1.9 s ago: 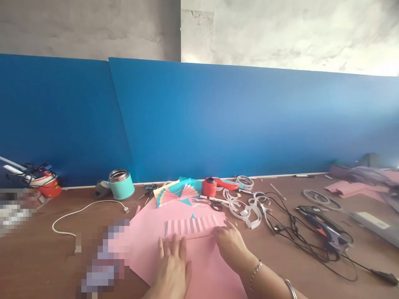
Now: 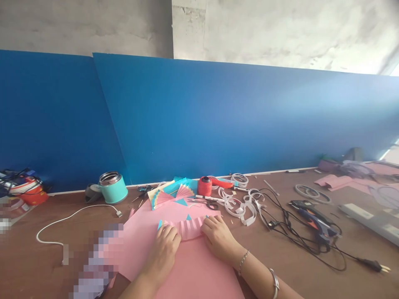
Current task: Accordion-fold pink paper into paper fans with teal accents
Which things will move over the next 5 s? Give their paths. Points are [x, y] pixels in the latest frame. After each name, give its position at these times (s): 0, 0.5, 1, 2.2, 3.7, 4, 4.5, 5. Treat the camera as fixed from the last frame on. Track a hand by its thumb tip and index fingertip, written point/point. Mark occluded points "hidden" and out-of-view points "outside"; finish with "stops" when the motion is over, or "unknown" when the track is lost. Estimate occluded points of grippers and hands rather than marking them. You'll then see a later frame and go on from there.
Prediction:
left hand: [172, 240]/[180, 246] [181, 238]/[187, 239] [176, 235]/[183, 238] [174, 233]/[176, 241] [160, 238]/[176, 241] [160, 242]/[174, 243] [169, 237]/[178, 241] [177, 234]/[180, 239]
right hand: [208, 231]/[205, 236] [205, 231]/[203, 237] [214, 244]/[204, 234] [205, 229]/[210, 236] [211, 232]/[211, 238] [212, 233]/[208, 236] [208, 234]/[207, 238] [207, 227]/[210, 235]

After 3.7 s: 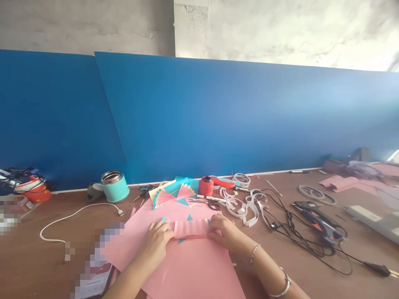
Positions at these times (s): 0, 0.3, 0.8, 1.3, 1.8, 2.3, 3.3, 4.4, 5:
left hand: [161, 238]/[177, 241] [161, 242]/[175, 242] [170, 237]/[179, 241] [178, 233]/[181, 239] [175, 234]/[173, 233] [181, 234]/[185, 239] [182, 236]/[186, 242] [189, 240]/[196, 240] [198, 250]/[200, 235]
right hand: [212, 232]/[213, 238] [213, 233]/[209, 237] [209, 234]/[208, 239] [208, 227]/[211, 235] [209, 227]/[214, 234] [210, 229]/[214, 233] [213, 234]/[215, 236] [214, 234]/[219, 233] [216, 231]/[220, 235]

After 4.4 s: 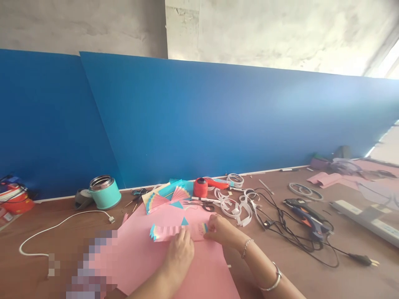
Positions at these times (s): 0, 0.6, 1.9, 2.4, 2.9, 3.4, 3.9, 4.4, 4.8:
left hand: [185, 244]/[192, 244] [193, 253]/[195, 238] unknown
right hand: [209, 236]/[215, 234] [211, 233]/[216, 237] [188, 248]/[184, 246] [194, 246]/[184, 243] [197, 242]/[187, 241] [197, 238]/[195, 245] [196, 233]/[195, 242] stops

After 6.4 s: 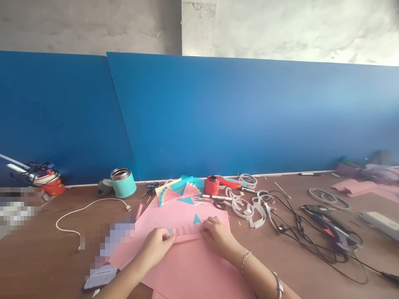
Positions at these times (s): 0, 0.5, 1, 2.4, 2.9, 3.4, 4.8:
left hand: [179, 233]/[165, 243] [176, 241]/[175, 241] [171, 245]/[179, 248] [171, 238]/[169, 247] [168, 237]/[166, 245] [181, 255]/[185, 249] [200, 257]/[198, 237]
right hand: [207, 231]/[204, 236] [206, 231]/[203, 235] [199, 239]/[196, 244] [198, 235]/[202, 242] [194, 237]/[203, 238] [192, 236]/[203, 238] [217, 225]/[216, 238]

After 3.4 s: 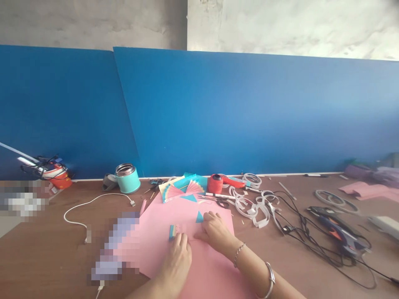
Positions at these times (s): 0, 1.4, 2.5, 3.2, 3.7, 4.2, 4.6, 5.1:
pleated pink paper with teal edges: [196, 233] [195, 228] [195, 228] [194, 227] [194, 226] [197, 207] [194, 191] [198, 231]
left hand: [183, 251]/[187, 245] [202, 255]/[201, 235] [208, 255]/[209, 235] [197, 256]/[187, 233] [176, 238]/[177, 226] [195, 216]/[196, 230] [187, 204]/[191, 205] [184, 239]/[193, 235]
right hand: [195, 233]/[206, 236] [221, 224]/[220, 237] [218, 234]/[218, 241] [216, 242]/[219, 250] [216, 239]/[217, 245] [219, 229]/[216, 232] [214, 234]/[204, 225] [210, 234]/[207, 238]

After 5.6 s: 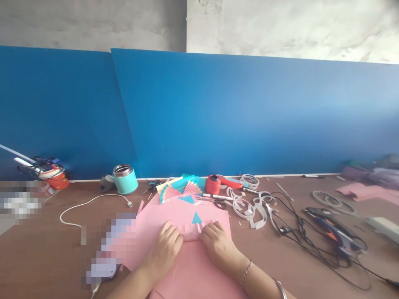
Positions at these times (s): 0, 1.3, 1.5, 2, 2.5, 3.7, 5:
left hand: [175, 239]/[180, 247] [179, 238]/[185, 245] [174, 234]/[180, 242] [180, 238]/[188, 238] [175, 235]/[182, 243] [179, 227]/[175, 238] [189, 238]/[197, 235]
right hand: [206, 236]/[204, 243] [204, 235]/[203, 242] [207, 233]/[206, 239] [211, 233]/[210, 240] [217, 236]/[211, 237] [213, 228]/[217, 234] [207, 240]/[202, 242]

